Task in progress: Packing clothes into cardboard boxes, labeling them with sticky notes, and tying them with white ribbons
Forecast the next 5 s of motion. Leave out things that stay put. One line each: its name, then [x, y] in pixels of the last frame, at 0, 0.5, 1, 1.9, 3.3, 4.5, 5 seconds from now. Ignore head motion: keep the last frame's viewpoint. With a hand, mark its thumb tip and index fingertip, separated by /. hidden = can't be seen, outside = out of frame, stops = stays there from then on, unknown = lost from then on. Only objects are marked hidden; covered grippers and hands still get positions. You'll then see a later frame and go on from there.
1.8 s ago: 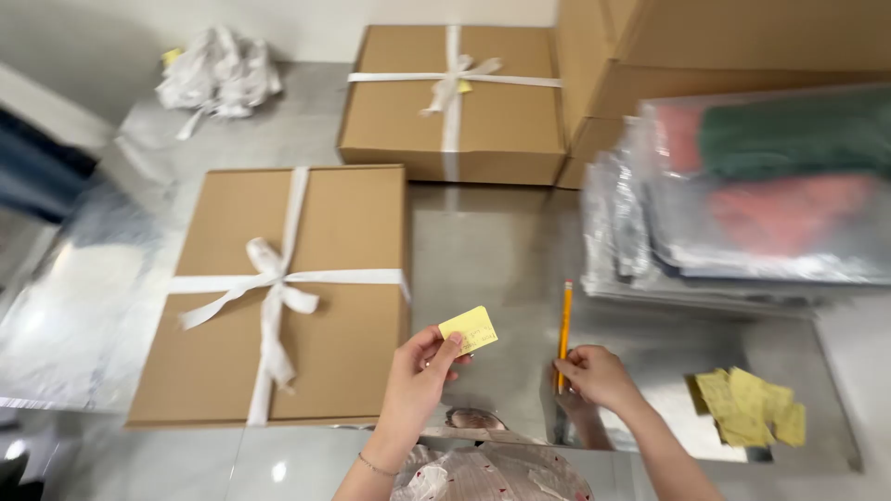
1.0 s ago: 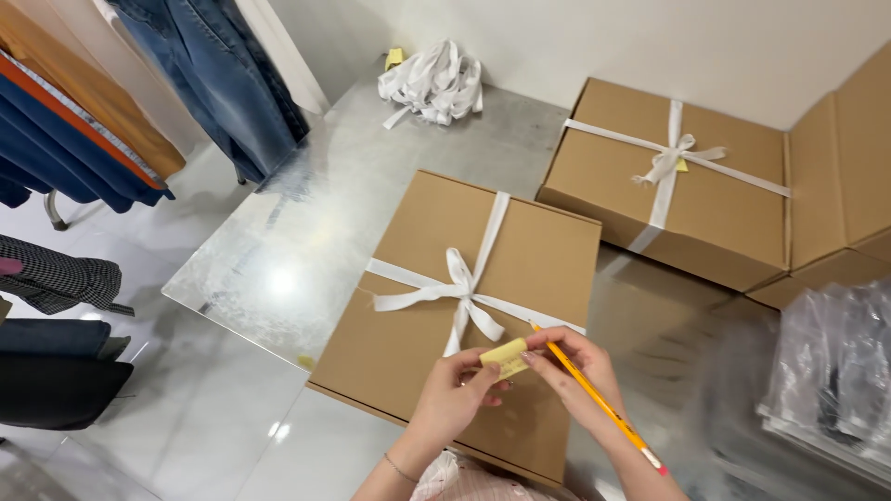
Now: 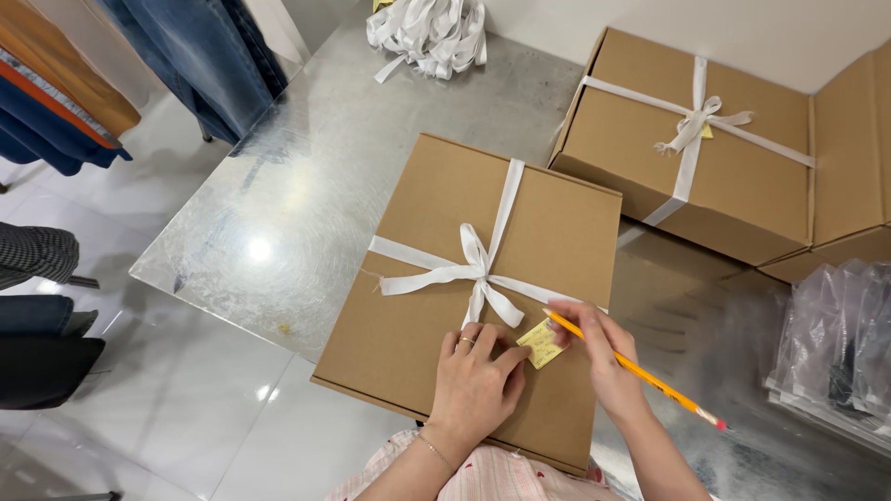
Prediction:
orange pencil: [635, 367] [636, 405] [651, 406] [633, 356] stops
left hand: [517, 361]/[526, 352] [541, 356]/[513, 342] [542, 353]/[522, 345] [522, 348]/[528, 348] [508, 352]/[530, 347] stops
right hand: [584, 312]/[549, 310] [589, 343]/[588, 348] [614, 336]/[592, 342] [549, 329]/[586, 353] [548, 329]/[581, 354] [555, 323]/[590, 349] [558, 321]/[591, 349]

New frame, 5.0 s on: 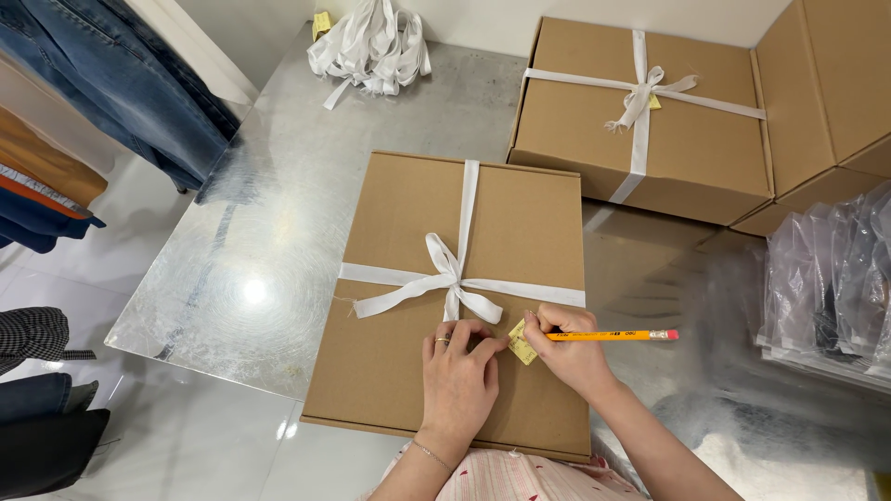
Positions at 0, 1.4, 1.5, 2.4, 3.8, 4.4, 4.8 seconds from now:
orange pencil: [603, 337] [612, 326] [612, 325] [617, 327] [619, 332] [622, 336] [622, 348]
right hand: [528, 317]/[562, 339] [536, 307]/[568, 330] [538, 308]/[569, 330] [545, 307]/[576, 326] [553, 304]/[578, 326] [558, 305]/[581, 330] [535, 327]/[570, 351]

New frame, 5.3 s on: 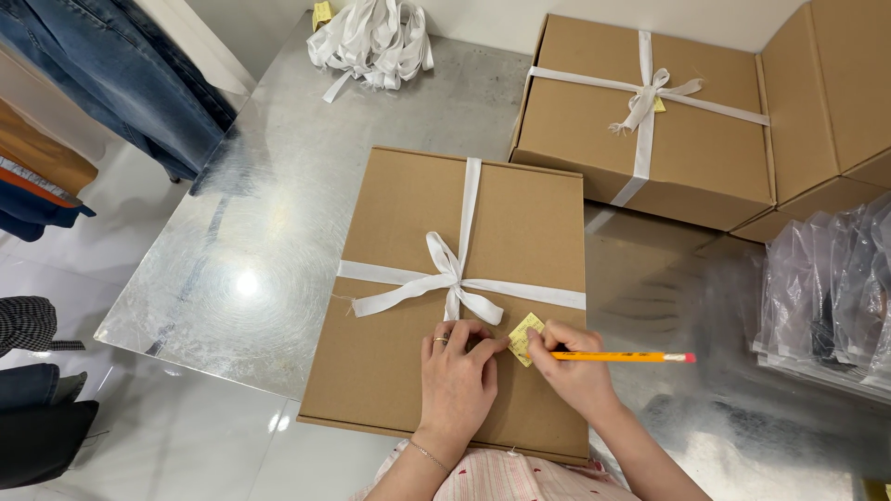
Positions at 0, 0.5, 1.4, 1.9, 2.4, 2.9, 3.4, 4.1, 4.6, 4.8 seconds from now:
right hand: [531, 333]/[561, 359] [534, 332]/[565, 357] [542, 329]/[573, 352] [542, 325]/[572, 353] [548, 328]/[578, 351] [550, 326]/[579, 350] [553, 324]/[580, 349] [556, 324]/[580, 349] [544, 322]/[575, 353] [546, 321]/[574, 353]

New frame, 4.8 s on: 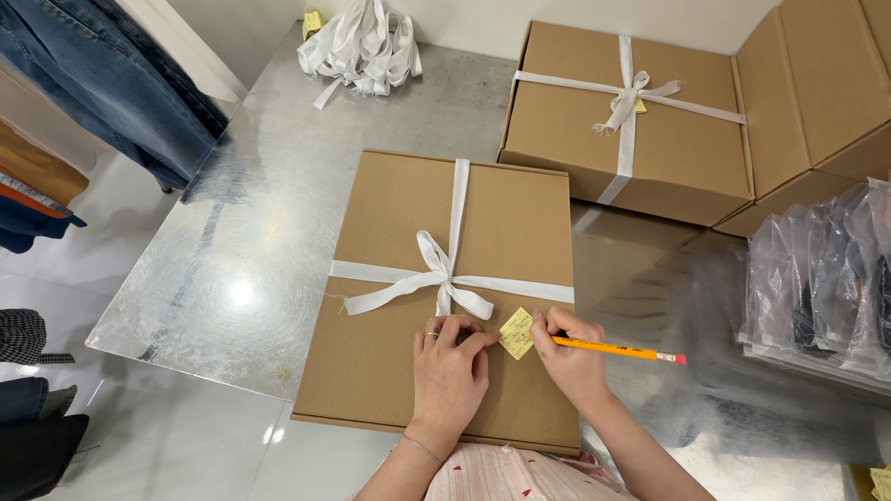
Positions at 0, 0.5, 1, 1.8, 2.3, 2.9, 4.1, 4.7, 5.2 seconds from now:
yellow sticky note: [517, 333] [519, 333] [518, 332] [519, 333] [522, 334] [521, 335] [474, 265] [452, 274] [648, 46]
orange pencil: [613, 349] [620, 344] [620, 345] [635, 331] [660, 288] [644, 296] [634, 291] stops
left hand: [471, 349]/[497, 338] [470, 350]/[495, 339] [470, 348]/[495, 337] [491, 343]/[491, 337] [518, 351]/[492, 345] [511, 348]/[495, 331] [441, 327]/[429, 333] [422, 322]/[416, 321] [295, 347]/[321, 355]
right hand: [537, 316]/[565, 345] [549, 312]/[573, 338] [553, 315]/[576, 338] [555, 296]/[576, 330] [655, 298]/[662, 325] [634, 318]/[651, 304] [473, 260]/[478, 260] [464, 274]/[473, 256] [546, 314]/[541, 312]

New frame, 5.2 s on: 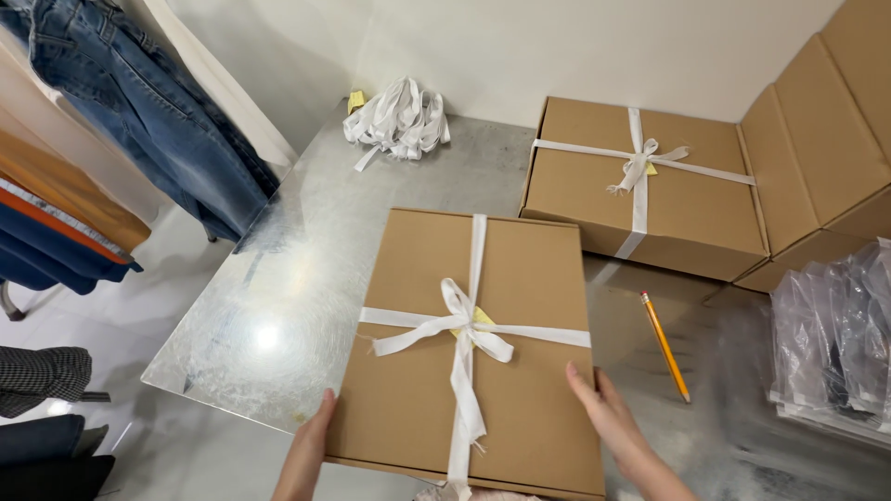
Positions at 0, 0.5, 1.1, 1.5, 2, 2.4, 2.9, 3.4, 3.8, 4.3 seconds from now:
cardboard box tied with white ribbon: [468, 338] [431, 339] [567, 220] [667, 130] [677, 133] [669, 141] [669, 143] [671, 155] [774, 132] [774, 132]
right hand: [572, 366]/[566, 364] [569, 375]/[548, 339] outside/[778, 214] [787, 267]/[759, 260] [722, 205]/[670, 230] [704, 171]/[667, 224] [683, 159]/[693, 227] [774, 403]/[750, 388] outside outside

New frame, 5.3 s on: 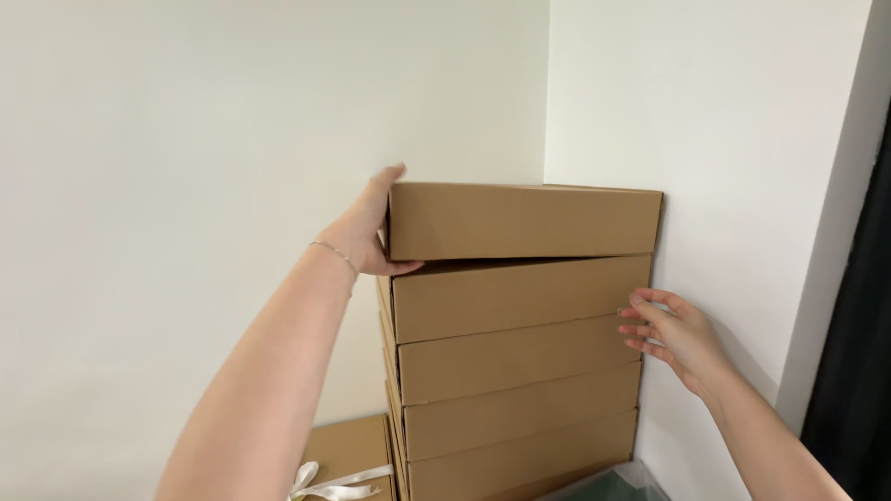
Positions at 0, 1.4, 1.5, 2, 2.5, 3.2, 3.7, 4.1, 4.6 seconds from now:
plain cardboard box: [522, 223] outside outside outside outside outside outside stops
green garment in clear plastic bag: [601, 490] [601, 490] [601, 490] [601, 490] [601, 490] [601, 490] [601, 490] [639, 443] [597, 468]
right hand: [633, 297]/[638, 296] outside outside outside outside outside outside outside outside

